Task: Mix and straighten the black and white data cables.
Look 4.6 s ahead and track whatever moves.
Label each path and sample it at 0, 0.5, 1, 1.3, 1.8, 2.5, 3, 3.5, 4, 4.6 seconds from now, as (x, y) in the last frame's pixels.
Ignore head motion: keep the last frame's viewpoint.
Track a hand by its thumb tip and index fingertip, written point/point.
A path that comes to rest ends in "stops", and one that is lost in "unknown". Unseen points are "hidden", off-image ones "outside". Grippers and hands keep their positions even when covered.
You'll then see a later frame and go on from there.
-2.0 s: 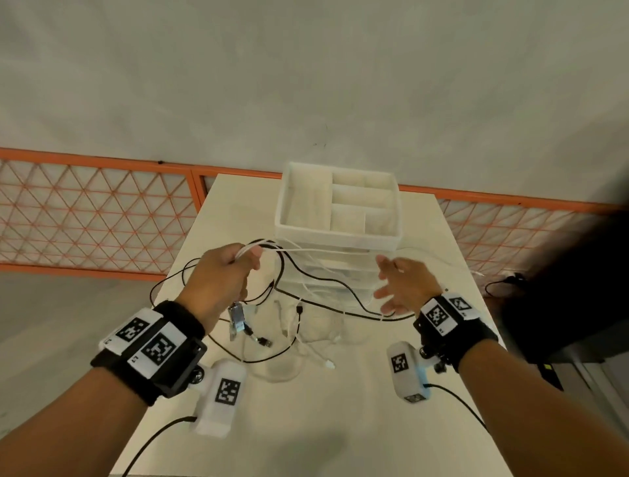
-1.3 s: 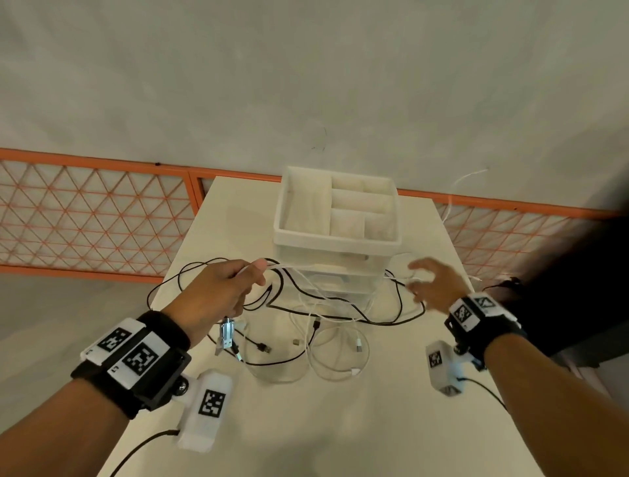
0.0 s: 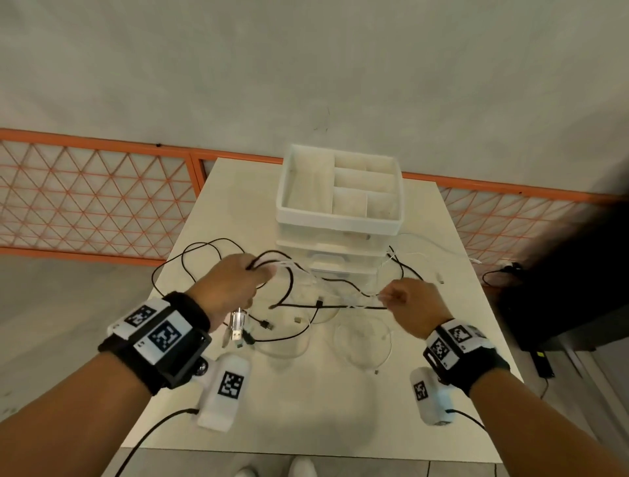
bunch of black and white data cables: (310, 278) (319, 268) (308, 256) (304, 246) (319, 259) (307, 270) (327, 288) (340, 319) (297, 332) (286, 297)
left hand: (273, 267)/(266, 280) (268, 248)/(254, 253) (313, 246)/(325, 252) (286, 224)/(282, 236) (268, 228)/(265, 246) (314, 262)/(301, 274) (259, 284)/(263, 312) (282, 329)/(279, 339) (276, 336)/(282, 340) (230, 316)/(242, 318)
right hand: (385, 302)/(378, 302) (402, 250)/(395, 246) (346, 241)/(332, 242) (379, 268)/(397, 291) (443, 221)/(446, 209) (318, 285)/(318, 232) (395, 277)/(399, 279) (398, 308)/(402, 283) (301, 341)/(298, 336) (283, 343)/(272, 325)

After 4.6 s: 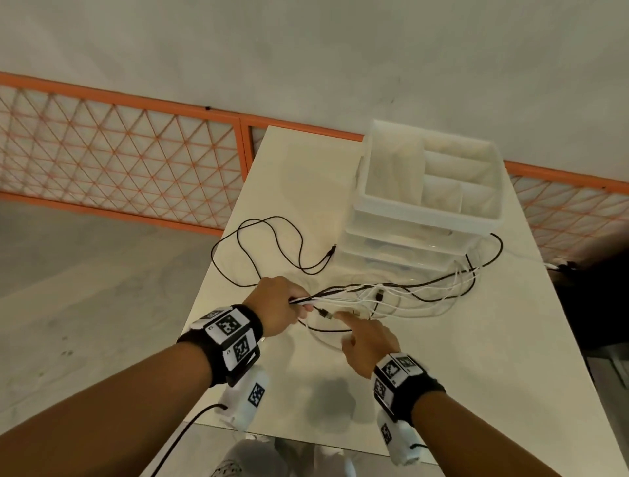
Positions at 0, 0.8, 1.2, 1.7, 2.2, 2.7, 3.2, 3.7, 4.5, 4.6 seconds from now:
bunch of black and white data cables: (359, 292) (367, 269) (353, 249) (384, 277) (386, 270) (391, 267) (397, 271) (407, 281) (398, 280) (403, 279)
left hand: (300, 307)/(310, 309) (319, 257)/(319, 271) (359, 238)/(363, 251) (347, 231)/(317, 249) (315, 212)/(299, 232) (320, 208)/(305, 233) (344, 226)/(326, 247) (372, 238)/(347, 252) (364, 231)/(341, 245) (364, 230)/(340, 243)
right hand: (346, 336)/(333, 316) (463, 228)/(457, 218) (375, 240)/(369, 237) (447, 208)/(440, 227) (504, 167)/(487, 191) (521, 184)/(537, 188) (505, 248)/(547, 203) (483, 244)/(476, 242) (443, 303)/(440, 307) (457, 277)/(457, 285)

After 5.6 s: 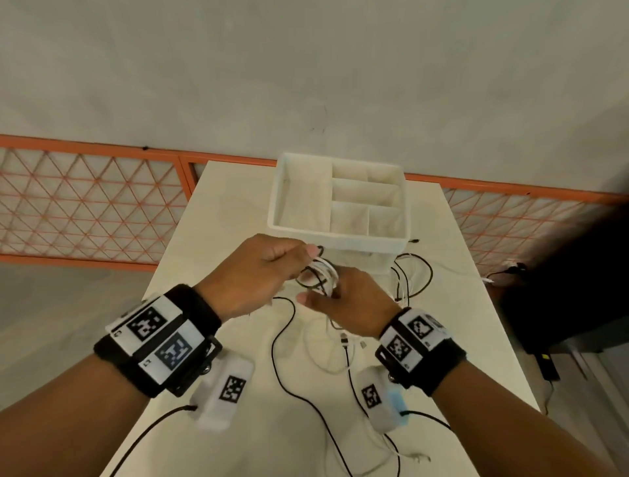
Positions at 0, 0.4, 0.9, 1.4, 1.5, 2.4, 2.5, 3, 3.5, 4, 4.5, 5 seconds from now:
bunch of black and white data cables: (319, 275) (314, 305) (322, 310) (316, 304) (312, 304) (278, 270) (292, 276) (294, 307) (310, 302) (305, 303) (290, 287) (311, 296)
left hand: (314, 242)/(298, 281) (259, 318)/(244, 341) (259, 319)/(242, 332) (255, 305)/(250, 317) (255, 305)/(252, 315) (269, 264)/(267, 276) (256, 259)/(245, 277) (235, 267)/(225, 284) (237, 277)/(232, 293) (244, 271)/(237, 285) (267, 266)/(266, 285) (250, 266)/(236, 281)
right hand: (297, 298)/(302, 284) (345, 291)/(340, 281) (349, 406)/(361, 400) (337, 384)/(342, 378) (336, 382)/(340, 377) (284, 276)/(292, 271) (320, 282)/(328, 285) (407, 186)/(398, 200) (399, 292)/(409, 274) (354, 381)/(340, 367) (299, 257)/(294, 260) (402, 275)/(407, 295)

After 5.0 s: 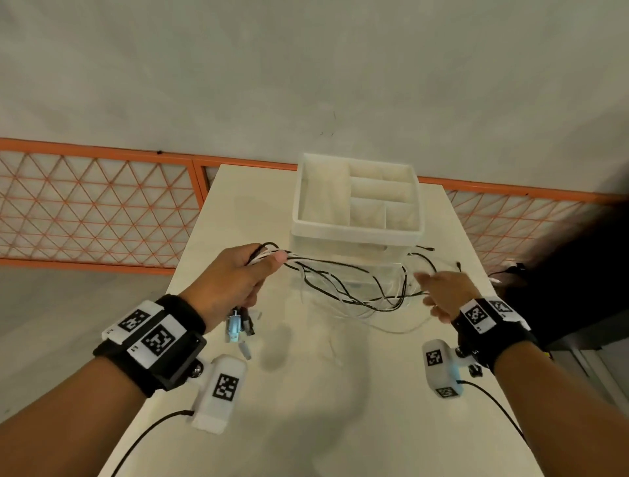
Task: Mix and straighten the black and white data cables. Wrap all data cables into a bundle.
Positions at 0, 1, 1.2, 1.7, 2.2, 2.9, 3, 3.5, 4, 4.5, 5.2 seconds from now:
bunch of black and white data cables: (334, 285) (335, 295) (323, 275) (322, 252) (317, 264) (302, 263) (300, 264) (296, 264) (292, 266) (302, 269) (299, 266)
left hand: (284, 254)/(270, 269) (334, 272)/(309, 305) (318, 284)/(317, 292) (269, 243)/(292, 252) (272, 219)/(295, 248) (289, 230)/(303, 251) (291, 227)/(307, 248) (266, 217)/(297, 236) (291, 240)/(301, 251) (287, 238)/(281, 253) (283, 230)/(279, 249)
right hand: (416, 268)/(421, 286) (321, 313)/(316, 250) (326, 284)/(321, 280) (326, 267)/(314, 250) (308, 266)/(297, 251) (316, 245)/(310, 249) (311, 246)/(307, 249) (313, 251)/(324, 263) (292, 245)/(283, 218) (290, 275)/(300, 240) (299, 277)/(301, 275)

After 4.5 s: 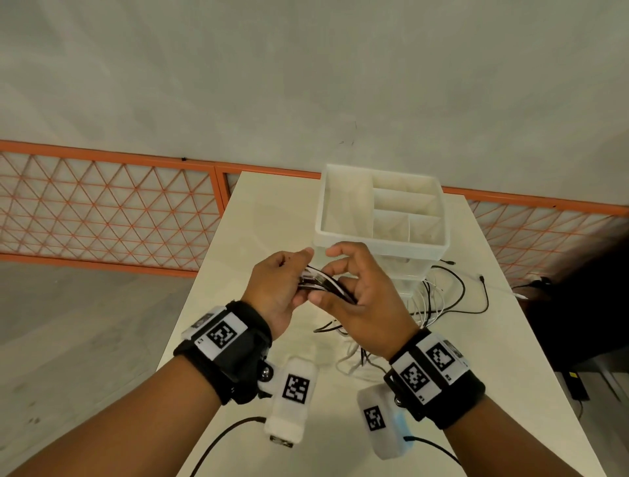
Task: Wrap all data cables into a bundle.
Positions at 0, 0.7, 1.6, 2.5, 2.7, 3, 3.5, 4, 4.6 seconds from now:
bunch of black and white data cables: (326, 282) (324, 279) (316, 278) (324, 279) (323, 290) (360, 277) (362, 244) (353, 235) (337, 227)
left hand: (311, 249)/(305, 265) (307, 242)/(303, 261) (351, 263)/(327, 281) (285, 261)/(275, 279) (326, 246)/(326, 249) (366, 242)/(335, 279) (350, 187)/(324, 213) (301, 165)/(295, 186) (266, 140)/(261, 168)
right hand: (314, 288)/(326, 253) (324, 290)/(325, 288) (308, 292)/(310, 250) (346, 291)/(362, 312) (322, 290)/(321, 279) (337, 275)/(343, 263) (377, 298)/(393, 313) (398, 300)/(403, 305) (425, 299)/(424, 336)

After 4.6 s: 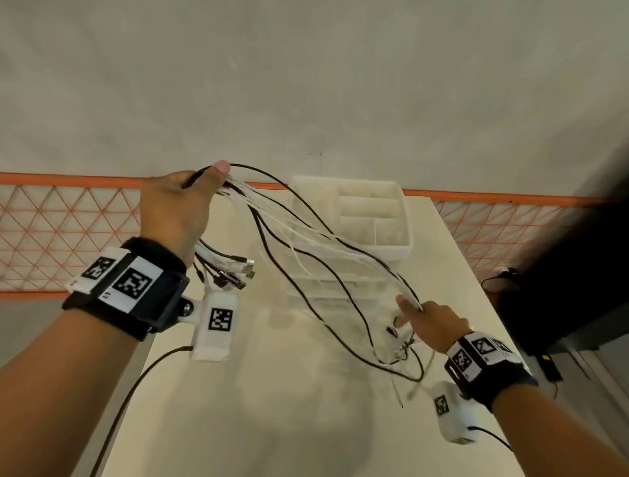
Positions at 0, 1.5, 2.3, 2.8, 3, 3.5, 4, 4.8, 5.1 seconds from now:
bunch of black and white data cables: (305, 236) (297, 236) (316, 220) (313, 232) (297, 247) (309, 235) (348, 208) (277, 203) (263, 188)
left hand: (226, 158)/(224, 184) (273, 188)/(267, 220) (250, 198)/(243, 241) (228, 244)/(229, 276) (235, 229)/(228, 262) (236, 255)/(231, 290) (344, 185)/(331, 229) (249, 154)/(242, 191) (234, 142)/(229, 178)
right hand: (395, 298)/(398, 333) (298, 278)/(329, 182) (361, 224)/(367, 224) (390, 221)/(381, 217) (321, 277)/(324, 197) (374, 203)/(381, 238) (345, 227)/(362, 219) (390, 296)/(406, 322) (407, 339)/(403, 340)

